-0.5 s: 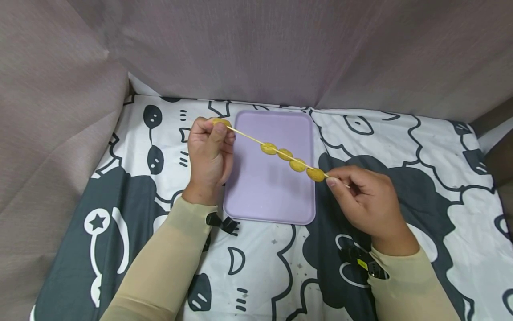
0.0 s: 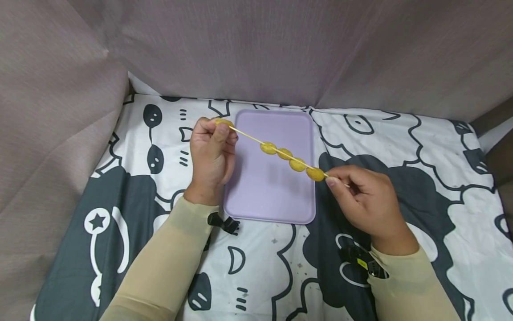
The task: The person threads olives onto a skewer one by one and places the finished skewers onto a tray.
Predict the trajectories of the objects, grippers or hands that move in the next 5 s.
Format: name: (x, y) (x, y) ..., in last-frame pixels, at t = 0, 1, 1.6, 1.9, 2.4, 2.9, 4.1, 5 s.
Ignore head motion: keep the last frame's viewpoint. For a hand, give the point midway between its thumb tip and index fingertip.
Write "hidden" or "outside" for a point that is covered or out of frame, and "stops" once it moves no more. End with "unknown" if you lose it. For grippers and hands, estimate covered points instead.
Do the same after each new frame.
yellow-green olive: (224, 124) (236, 129) (250, 137) (251, 137) (253, 134) (256, 132) (281, 133) (284, 131)
left hand: (231, 127) (241, 132) (255, 139) (255, 139) (256, 137) (260, 132) (261, 134) (264, 136)
right hand: (335, 181) (331, 183) (332, 183) (332, 182) (331, 177) (321, 186) (315, 188) (311, 190)

